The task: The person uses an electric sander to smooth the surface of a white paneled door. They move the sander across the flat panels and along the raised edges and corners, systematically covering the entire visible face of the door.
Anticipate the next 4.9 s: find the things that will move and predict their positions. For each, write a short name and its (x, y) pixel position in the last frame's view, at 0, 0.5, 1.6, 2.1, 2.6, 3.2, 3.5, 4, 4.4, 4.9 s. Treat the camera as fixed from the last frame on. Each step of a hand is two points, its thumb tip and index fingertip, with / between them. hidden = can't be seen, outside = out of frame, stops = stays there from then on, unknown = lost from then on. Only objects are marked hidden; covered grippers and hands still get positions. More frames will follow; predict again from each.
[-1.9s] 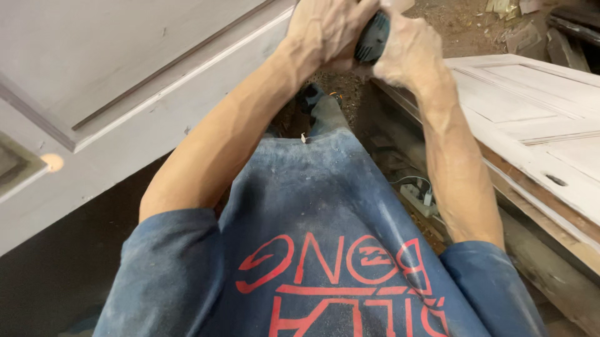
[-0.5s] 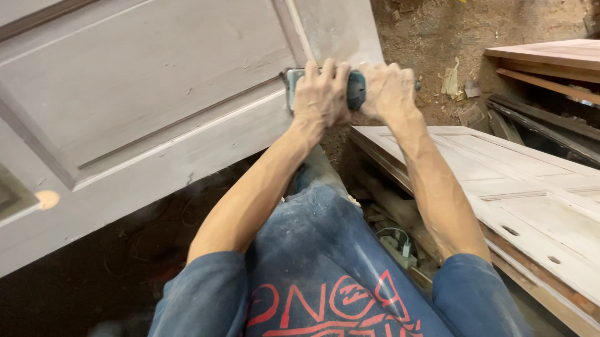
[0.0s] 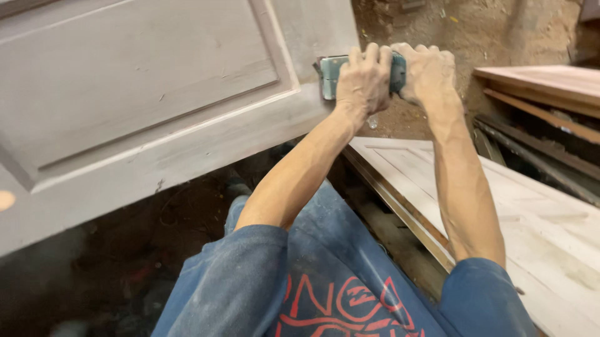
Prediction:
teal electric sander: (384, 75) (306, 134) (172, 169) (173, 173) (109, 179) (270, 123) (298, 119) (252, 142) (107, 174) outside
left hand: (375, 78)/(375, 57) (308, 153)/(324, 108) (154, 132)/(163, 130) (157, 136)/(161, 131) (64, 148)/(69, 143) (246, 87)/(245, 80) (289, 93)/(285, 90) (242, 120)/(240, 119) (70, 153)/(80, 149) outside
right hand: (402, 84)/(397, 47) (305, 163)/(312, 131) (166, 201)/(188, 161) (166, 203)/(187, 159) (124, 218)/(137, 156) (307, 146)/(285, 103) (329, 131)/(310, 98) (274, 164)/(269, 138) (135, 193)/(118, 149) (15, 201)/outside

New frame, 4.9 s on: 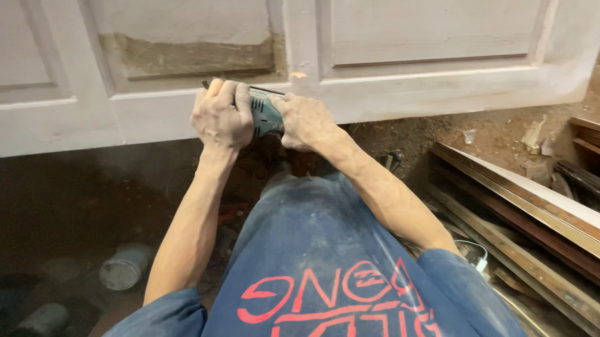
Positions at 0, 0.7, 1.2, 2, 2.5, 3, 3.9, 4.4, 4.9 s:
teal electric sander: (261, 110) (348, 89) (260, 88) (269, 89) (222, 103) (273, 115) (263, 117) (269, 117) (359, 116)
left hand: (244, 82)/(243, 90) (336, 59)/(329, 70) (243, 59)/(241, 69) (241, 52)/(242, 63) (195, 73)/(196, 85) (250, 92)/(247, 98) (243, 91)/(242, 101) (238, 93)/(241, 105) (352, 94)/(342, 99)
right hand: (289, 128)/(271, 93) (352, 102)/(354, 75) (278, 105)/(272, 73) (283, 97)/(279, 64) (249, 116)/(239, 83) (301, 125)/(277, 91) (277, 135)/(277, 106) (300, 120)/(275, 94) (369, 128)/(367, 101)

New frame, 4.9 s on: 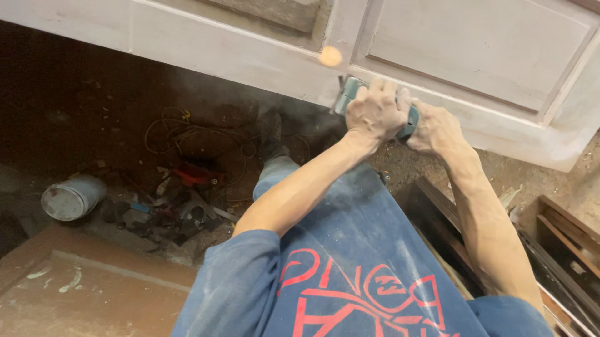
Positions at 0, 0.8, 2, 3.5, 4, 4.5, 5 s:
teal electric sander: (398, 116) (293, 49) (410, 97) (278, 26) (333, 60) (271, 62) (350, 90)
left hand: (404, 91)/(390, 93) (282, 8)/(270, 22) (425, 65)/(407, 67) outside (334, 18)/(323, 21) (271, 22)/(264, 31) (344, 58)/(333, 64)
right hand: (401, 132)/(407, 105) (318, 65)/(305, 30) (404, 123)/(414, 101) (302, 54)/(294, 11) (352, 82)/(348, 42) (285, 99)/(293, 62) (365, 113)/(361, 74)

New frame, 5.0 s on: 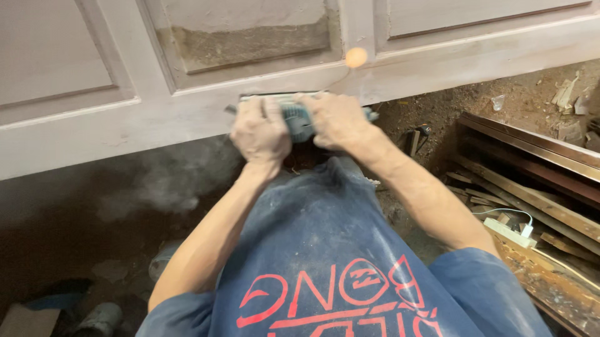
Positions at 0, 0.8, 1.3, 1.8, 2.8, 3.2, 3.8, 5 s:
teal electric sander: (295, 120) (392, 56) (390, 61) (392, 48) (272, 99) (207, 112) (271, 106) (6, 164)
left hand: (272, 99)/(267, 105) (386, 82)/(374, 39) (385, 80)/(372, 34) (387, 78)/(375, 34) (277, 99)/(263, 73) (178, 84)/(184, 92) (261, 72)/(260, 72) outside
right hand: (322, 132)/(301, 97) (422, 72)/(397, 34) (417, 69)/(392, 33) (412, 69)/(394, 31) (303, 117)/(293, 87) (242, 134)/(234, 102) (286, 126)/(275, 93) (61, 171)/(36, 141)

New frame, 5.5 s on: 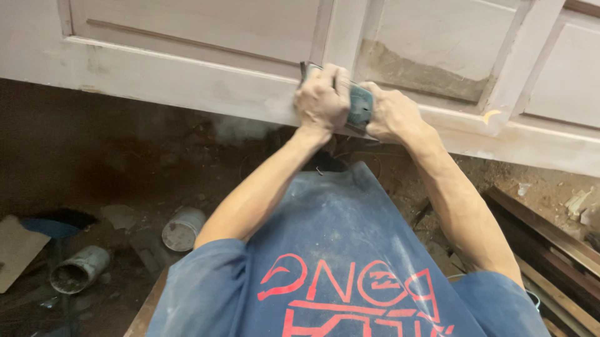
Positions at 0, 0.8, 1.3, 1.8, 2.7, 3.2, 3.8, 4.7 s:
teal electric sander: (354, 103) (317, 88) (257, 89) (337, 138) (187, 105) (207, 113) (310, 92) (301, 83)
left hand: (341, 71)/(338, 75) (303, 49)/(302, 59) (230, 51)/(236, 62) (318, 107)/(323, 115) (156, 64)/(167, 71) (165, 81)/(183, 86) (316, 73)/(300, 65) (293, 101)/(291, 55)
right hand: (372, 125)/(363, 88) (339, 109)/(331, 75) (291, 107)/(273, 69) (360, 152)/(343, 115) (212, 135)/(216, 104) (241, 144)/(235, 106) (331, 107)/(325, 74) (323, 104)/(315, 66)

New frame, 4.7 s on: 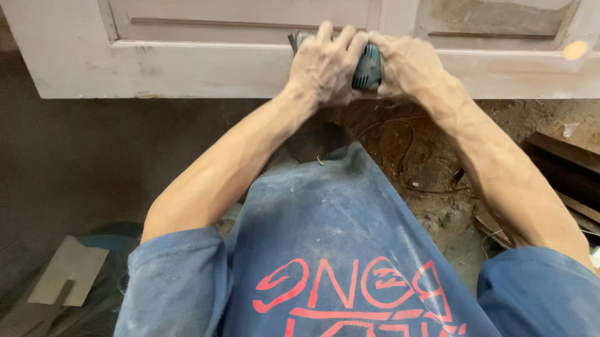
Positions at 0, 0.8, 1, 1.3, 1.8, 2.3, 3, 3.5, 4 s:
teal electric sander: (364, 67) (364, 71) (366, 58) (365, 57) (360, 51) (350, 68) (348, 73) (367, 88) (364, 98)
left hand: (357, 90)/(356, 40) (356, 85)/(355, 36) (354, 85)/(353, 34) (357, 85)/(353, 32) (348, 73)/(342, 26) (335, 81)/(333, 45) (333, 85)/(339, 47) (352, 99)/(362, 61) (349, 105)/(355, 71)
right hand: (388, 86)/(376, 45) (390, 79)/(371, 35) (380, 78)/(375, 38) (384, 79)/(376, 39) (375, 73)/(369, 29) (377, 85)/(356, 39) (374, 86)/(364, 45) (387, 106)/(381, 60) (386, 115)/(376, 72)

